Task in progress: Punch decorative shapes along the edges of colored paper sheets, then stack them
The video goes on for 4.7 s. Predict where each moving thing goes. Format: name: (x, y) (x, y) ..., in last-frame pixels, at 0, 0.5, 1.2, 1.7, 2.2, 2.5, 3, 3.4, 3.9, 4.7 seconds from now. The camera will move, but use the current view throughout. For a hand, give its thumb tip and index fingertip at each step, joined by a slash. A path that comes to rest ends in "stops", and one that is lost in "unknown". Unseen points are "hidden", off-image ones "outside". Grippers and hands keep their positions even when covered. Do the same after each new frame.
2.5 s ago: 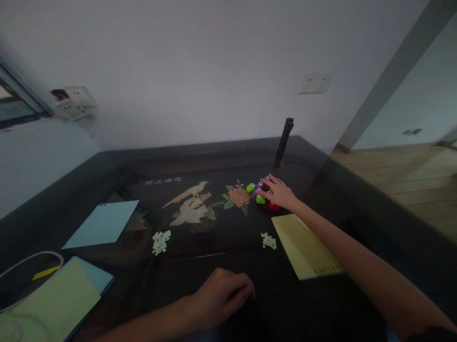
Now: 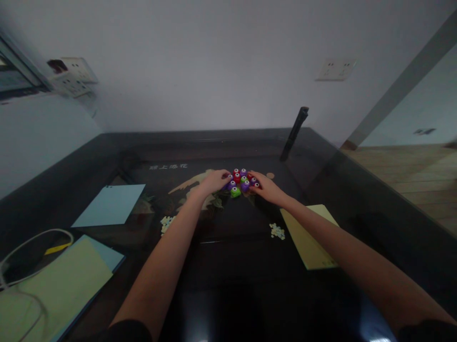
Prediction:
stack of punched colored paper: (311, 239) (311, 239) (311, 239) (311, 239) (311, 239) (311, 239) (311, 239) (331, 241) (340, 250) (261, 265)
yellow and blue punched sheet pair: (311, 239) (311, 239) (311, 239) (311, 239) (311, 239) (311, 239) (311, 239) (331, 241) (340, 250) (263, 260)
left hand: (232, 177)/(233, 178) (239, 194)/(244, 173) (233, 178)/(234, 171) (233, 177)/(234, 173) (234, 194)/(231, 168) (233, 194)/(233, 169) (257, 180)/(261, 173) (316, 289)/(327, 272) (321, 299)/(330, 283) (241, 251)/(246, 235)
right hand: (250, 187)/(246, 173) (250, 179)/(247, 170) (240, 175)/(239, 172) (241, 174)/(238, 172) (239, 173)/(234, 169) (235, 174)/(230, 170) (302, 190)/(298, 188) (307, 207)/(311, 209) (332, 225)/(336, 227) (278, 241)/(275, 238)

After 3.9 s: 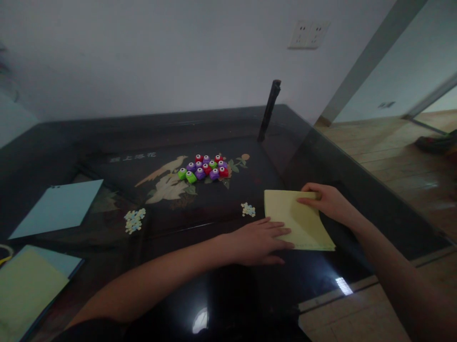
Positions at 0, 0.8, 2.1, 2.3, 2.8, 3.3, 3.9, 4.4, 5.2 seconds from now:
stack of punched colored paper: (297, 220) (209, 248) (204, 251) (203, 253) (201, 255) (199, 256) (201, 255) (202, 255) (202, 263)
yellow and blue punched sheet pair: (297, 220) (212, 244) (214, 243) (214, 246) (212, 249) (211, 248) (214, 249) (216, 249) (216, 258)
left hand: (284, 263)/(293, 248) (207, 235)/(214, 218) (197, 231)/(200, 216) (196, 228)/(197, 218) (191, 224)/(195, 221) (189, 230)/(196, 218) (187, 222)/(193, 221) (188, 222)/(197, 220) (195, 232)/(196, 212)
right hand: (298, 198)/(302, 199) (243, 220)/(242, 218) (242, 221)/(237, 219) (241, 223)/(235, 220) (240, 226)/(237, 221) (240, 224)/(239, 221) (241, 223)/(235, 226) (241, 222)/(235, 225) (237, 227)/(231, 228)

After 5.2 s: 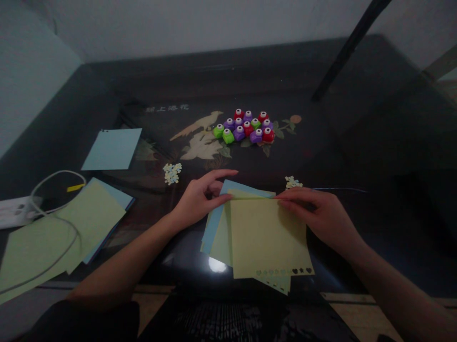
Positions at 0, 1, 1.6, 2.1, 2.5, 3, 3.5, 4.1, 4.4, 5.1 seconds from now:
stack of punched colored paper: (251, 237) (250, 240) (248, 245) (249, 246) (248, 247) (244, 247) (243, 250) (244, 250) (245, 253) (245, 245)
yellow and blue punched sheet pair: (271, 237) (270, 238) (319, 205) (340, 183) (348, 149) (328, 143) (321, 142) (326, 134) (321, 125) (253, 195)
left hand: (233, 197)/(234, 177) (230, 200)/(232, 202) (229, 204)/(230, 200) (231, 207)/(230, 205) (233, 211)/(232, 210) (228, 208)/(231, 207) (222, 214)/(227, 210) (224, 215)/(227, 212) (227, 217)/(228, 219) (228, 211)/(232, 212)
right hand: (282, 202)/(274, 201) (283, 203)/(275, 201) (345, 180)/(345, 177) (377, 168)/(388, 158) (391, 155)/(413, 145) (367, 153)/(385, 142) (359, 149)/(374, 139) (361, 149)/(379, 136) (351, 150)/(372, 138) (265, 198)/(257, 191)

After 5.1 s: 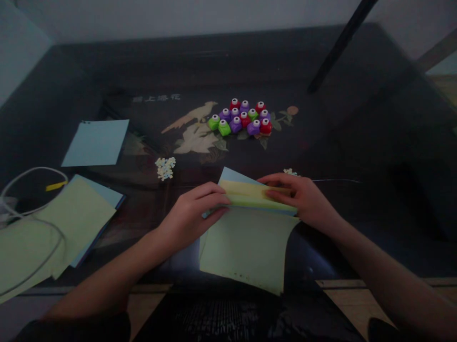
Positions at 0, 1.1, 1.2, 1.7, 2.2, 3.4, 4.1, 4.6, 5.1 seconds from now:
yellow and blue punched sheet pair: (251, 189) (240, 184) (237, 184) (232, 184) (224, 182) (227, 185) (230, 180) (238, 185) (236, 185)
green punched paper sheet: hidden (269, 232) (270, 232) (274, 232) (287, 186) hidden (246, 192) hidden hidden
left hand: (226, 206)/(231, 206) (222, 203)/(226, 196) (218, 198)/(225, 193) (219, 198)/(218, 191) (221, 203)/(226, 192) (223, 206)/(226, 195) (223, 207)/(225, 196) (221, 198)/(228, 192) (208, 183)/(215, 181)
right hand: (264, 192)/(256, 184) (276, 201)/(272, 196) (278, 201)/(273, 196) (282, 202)/(277, 197) (316, 172)/(313, 163) unknown

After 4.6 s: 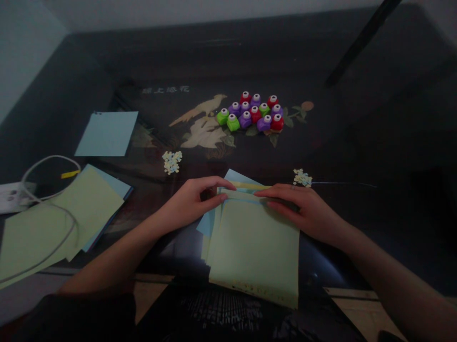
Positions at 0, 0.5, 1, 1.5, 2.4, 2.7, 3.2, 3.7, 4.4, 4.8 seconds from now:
yellow and blue punched sheet pair: (244, 183) (242, 183) (243, 185) (244, 188) (248, 196) (246, 191) (245, 190) (244, 190) (247, 195) hidden
left hand: (226, 196)/(234, 190) (214, 180)/(221, 177) (218, 188)/(224, 188) (216, 188)/(226, 185) (219, 189)/(225, 185) (216, 184)/(224, 180) (218, 186)/(225, 181) (219, 187)/(227, 182) (224, 182)/(230, 181) (230, 222)/(223, 193)
right hand: (270, 202)/(253, 196) (268, 207)/(253, 203) (268, 207)/(259, 206) (269, 213)/(260, 214) (270, 234)/(261, 232) (268, 231)/(262, 224) (267, 226)/(268, 224) (267, 222)/(267, 223) (261, 210)/(259, 190) (259, 221)/(258, 196)

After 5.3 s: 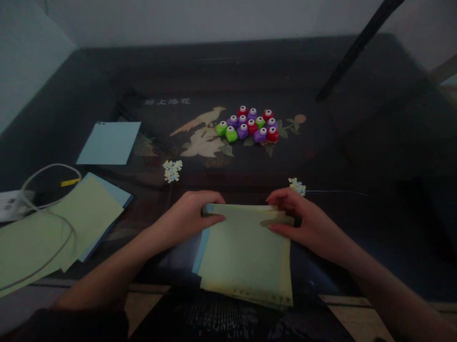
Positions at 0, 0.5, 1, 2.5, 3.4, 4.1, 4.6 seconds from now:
stack of punched colored paper: (246, 252) (252, 206) (260, 193) (262, 194) (267, 198) (263, 198) (251, 191)
left hand: (225, 216)/(223, 212) (218, 204)/(203, 176) (227, 208)/(217, 184) (229, 203)/(225, 175) (213, 198)/(217, 178) (226, 207)/(233, 198) (226, 201)/(227, 186)
right hand: (270, 223)/(268, 202) (277, 214)/(268, 209) (287, 209)/(289, 188) (272, 208)/(266, 200) (281, 206)/(276, 195) (273, 207)/(271, 196) (272, 205)/(264, 198)

